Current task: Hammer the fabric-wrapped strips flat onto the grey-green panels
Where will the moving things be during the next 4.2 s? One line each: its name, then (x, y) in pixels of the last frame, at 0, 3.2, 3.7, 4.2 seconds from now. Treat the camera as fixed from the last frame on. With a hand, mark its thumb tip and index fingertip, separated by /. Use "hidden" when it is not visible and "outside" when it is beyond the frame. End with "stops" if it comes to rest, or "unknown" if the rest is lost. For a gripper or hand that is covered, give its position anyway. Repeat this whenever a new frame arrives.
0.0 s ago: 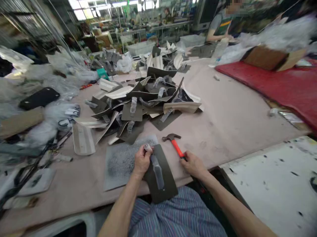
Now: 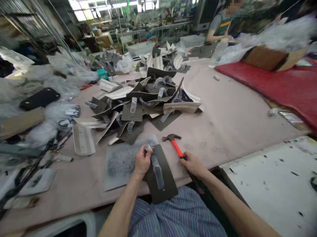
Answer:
small metal punch: (147, 148) (129, 154) hidden hidden
grey-green panel with wrapped strip: (182, 107) (182, 107) (176, 105) (184, 111)
left hand: (150, 151)/(151, 149) (133, 154)/(136, 153) unknown
right hand: (180, 161)/(183, 159) (124, 144)/(122, 140) (184, 98)/(190, 96) (169, 132)/(166, 130)

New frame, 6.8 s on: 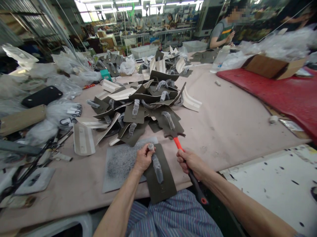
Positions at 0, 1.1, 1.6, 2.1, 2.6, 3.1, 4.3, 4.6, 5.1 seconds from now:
red-handled claw hammer: (184, 160) (182, 152) (187, 156) (187, 156) (185, 152) (186, 157) (176, 145) (185, 154) (189, 161)
small metal punch: (151, 147) (153, 150) (145, 143) (141, 144) (146, 144) (150, 145) (153, 146) (152, 146) (138, 143)
left hand: (153, 151)/(154, 147) (153, 152)/(155, 149) (150, 145)/(147, 143) (148, 145)/(144, 141) (150, 145)/(149, 143) (153, 146)/(154, 144) (154, 149)/(156, 147) (154, 149)/(156, 147) (144, 144)/(141, 142)
right hand: (179, 151)/(179, 156) (181, 154)/(183, 156) (157, 169)/(154, 168) (154, 167)/(155, 158) (181, 155)/(184, 151) (184, 161)/(185, 161) (177, 151)/(180, 157) (183, 158)/(182, 154) (161, 166)/(154, 165)

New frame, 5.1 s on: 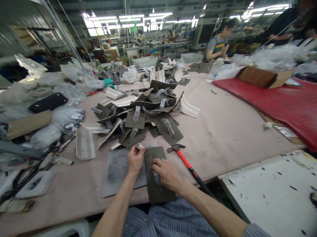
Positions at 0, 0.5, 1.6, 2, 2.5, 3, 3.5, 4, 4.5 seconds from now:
red-handled claw hammer: (187, 164) (187, 164) (187, 164) (187, 164) (187, 162) (176, 151) (170, 160) (181, 157) (188, 164)
small metal punch: (139, 147) (130, 157) (130, 155) (148, 152) (148, 152) (152, 154) (152, 156) (152, 155) (133, 142)
grey-green panel with wrapped strip: (158, 174) (21, 221) hidden hidden hidden hidden hidden hidden hidden
grey-green panel with wrapped strip: (168, 128) (168, 128) (156, 176) (157, 178) (159, 180) (159, 180) (159, 180) (159, 180) (150, 175)
left hand: (145, 148)/(142, 146) (133, 156)/(134, 155) (135, 156)/(132, 152) (152, 152)/(151, 150) (153, 153)/(152, 151) (154, 157)/(156, 155) (154, 157)/(156, 155) (154, 157)/(156, 155) (140, 143)/(137, 141)
right hand: (161, 170)/(154, 169) (108, 170)/(102, 159) (155, 173)/(156, 161) (156, 172)/(156, 163) (189, 167)/(191, 165) (175, 158)/(178, 163) (175, 161)/(177, 165) (180, 163)/(178, 155) (161, 169)/(158, 167)

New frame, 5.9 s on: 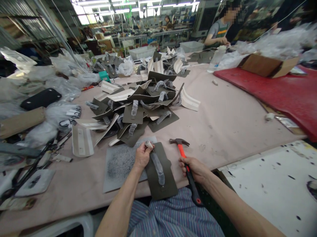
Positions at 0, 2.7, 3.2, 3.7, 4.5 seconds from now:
red-handled claw hammer: (185, 161) (187, 154) stops
small metal punch: (148, 145) (126, 162) (126, 158) (126, 155) (143, 146)
grey-green panel with wrapped strip: (133, 113) (133, 113) (133, 113) (139, 131) (154, 174)
left hand: (152, 146)/(152, 144) (129, 160)/(130, 156) (126, 159)/(128, 156) (129, 156)/(129, 153) (147, 148)/(146, 146)

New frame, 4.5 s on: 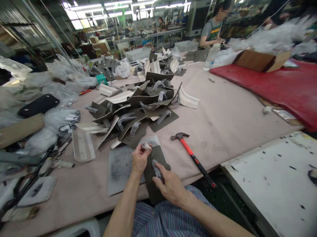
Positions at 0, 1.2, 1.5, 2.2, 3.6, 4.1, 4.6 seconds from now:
red-handled claw hammer: (192, 154) (175, 144) (177, 130) (183, 151) (183, 153) (183, 154) (177, 146)
small metal punch: (146, 147) (150, 150) (150, 151) (150, 151) (149, 148) (149, 147) (155, 149)
left hand: (150, 148)/(148, 146) (152, 154)/(153, 151) (152, 154)/(154, 151) (152, 155)/(153, 152) (153, 149)/(151, 146) (154, 149)/(153, 147) (156, 153)/(157, 150)
right hand: (156, 178)/(155, 163) (175, 152)/(178, 157) (178, 146)/(181, 150) (183, 157)/(183, 155) (178, 158)/(180, 152) (186, 160)/(187, 160) (180, 152)/(184, 157)

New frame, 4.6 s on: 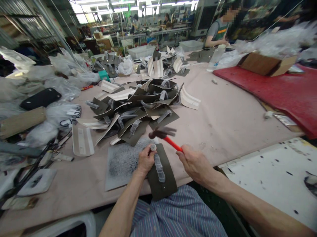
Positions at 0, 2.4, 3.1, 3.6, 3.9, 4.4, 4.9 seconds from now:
red-handled claw hammer: (175, 145) (183, 155) (183, 155) (183, 155) (183, 155) (187, 153) (180, 138)
small metal punch: (153, 148) (131, 155) (129, 155) (136, 147) (148, 144) (149, 143) (153, 144)
grey-green panel with wrapped strip: (134, 130) (130, 134) (138, 139) (159, 169) (161, 170) stops
left hand: (154, 152)/(156, 149) (134, 156)/(133, 153) (134, 156)/(132, 153) (142, 148)/(140, 145) (153, 144)/(151, 142) (154, 144)/(152, 142) (155, 149)/(156, 145)
right hand: (177, 152)/(181, 157) (130, 128)/(138, 121) (139, 130)/(144, 124) (161, 173)/(160, 160) (165, 168)/(164, 157) (190, 161)/(190, 159) (179, 148)/(181, 153)

